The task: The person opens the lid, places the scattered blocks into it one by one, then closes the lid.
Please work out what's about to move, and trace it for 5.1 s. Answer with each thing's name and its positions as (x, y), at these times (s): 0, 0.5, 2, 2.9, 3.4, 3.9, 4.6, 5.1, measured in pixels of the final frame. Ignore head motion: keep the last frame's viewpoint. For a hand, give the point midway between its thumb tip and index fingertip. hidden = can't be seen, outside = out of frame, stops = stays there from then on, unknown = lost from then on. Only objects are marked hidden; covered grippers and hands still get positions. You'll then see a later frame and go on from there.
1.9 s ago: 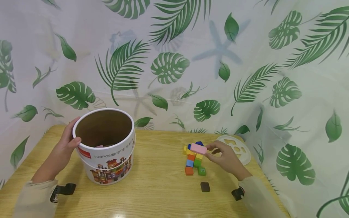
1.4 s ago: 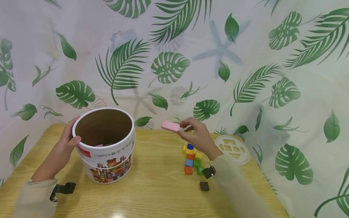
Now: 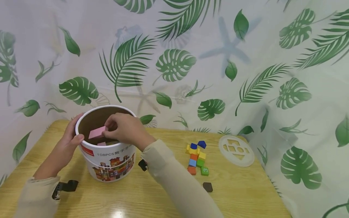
pink rectangular block: (98, 133) (101, 139) (116, 141) stops
dark brown square block: (208, 187) (208, 187) (208, 187) (208, 187) (207, 182) (207, 180) (209, 159) (179, 130)
right hand: (118, 129) (118, 133) (172, 125) (212, 169) (212, 175) (212, 174) (213, 156) (187, 130)

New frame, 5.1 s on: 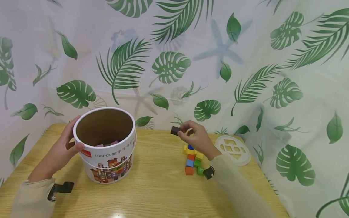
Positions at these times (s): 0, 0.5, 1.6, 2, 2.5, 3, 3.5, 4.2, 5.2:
dark brown square block: (176, 130) (124, 112) hidden hidden hidden hidden hidden hidden hidden
blue pentagon block: (199, 144) (199, 144) (199, 144) (199, 144) (199, 144) (199, 144) (199, 144) (199, 143) (172, 117)
right hand: (184, 130) (138, 115) (115, 131) (114, 131) (121, 125) (188, 122) (205, 140) (204, 143) (180, 121)

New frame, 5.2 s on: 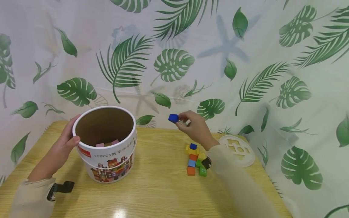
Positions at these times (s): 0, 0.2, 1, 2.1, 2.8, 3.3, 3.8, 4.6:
blue pentagon block: (173, 118) (151, 114) (93, 132) hidden hidden hidden hidden hidden
green cube with white marking: (203, 172) (203, 172) (203, 172) (203, 172) (203, 172) (204, 173) (205, 171) (175, 129)
right hand: (182, 120) (163, 117) (113, 132) (145, 130) (210, 156) (210, 167) (211, 165) (184, 129)

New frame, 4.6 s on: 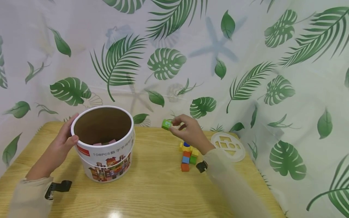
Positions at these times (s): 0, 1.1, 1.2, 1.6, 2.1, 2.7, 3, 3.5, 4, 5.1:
green cube with white marking: (167, 124) (97, 135) (98, 138) hidden hidden hidden hidden hidden hidden hidden
yellow cube: (195, 153) (195, 153) (195, 153) (195, 153) (195, 153) (195, 153) (195, 151) (197, 150) (185, 128) (106, 123)
right hand: (176, 125) (113, 131) (113, 132) (112, 131) (139, 125) (198, 142) (201, 149) (202, 148) (191, 129) (122, 122)

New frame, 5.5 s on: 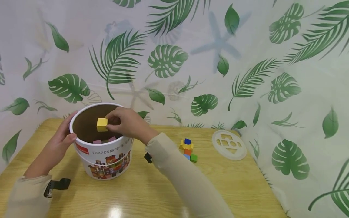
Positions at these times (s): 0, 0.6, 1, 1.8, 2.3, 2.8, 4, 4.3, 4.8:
plain green cube: (194, 158) (194, 158) (194, 158) (194, 157) (194, 157) (179, 131) (99, 125) (95, 128) (94, 131)
right hand: (118, 123) (124, 122) (173, 120) (199, 154) (200, 153) (186, 130) (115, 124) (111, 128) (111, 129)

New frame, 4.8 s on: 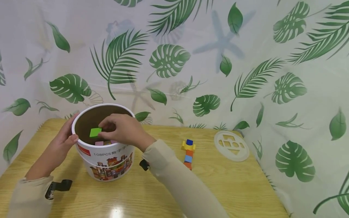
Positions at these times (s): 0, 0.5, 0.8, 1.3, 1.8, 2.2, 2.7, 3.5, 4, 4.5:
yellow arch block: (189, 147) (189, 147) (189, 147) (189, 147) (189, 147) (189, 147) (189, 147) (189, 146) (192, 142) (184, 126)
right hand: (112, 130) (111, 130) (112, 129) (115, 128) (170, 124) (198, 135) (199, 144) (199, 145) (201, 140) (195, 125)

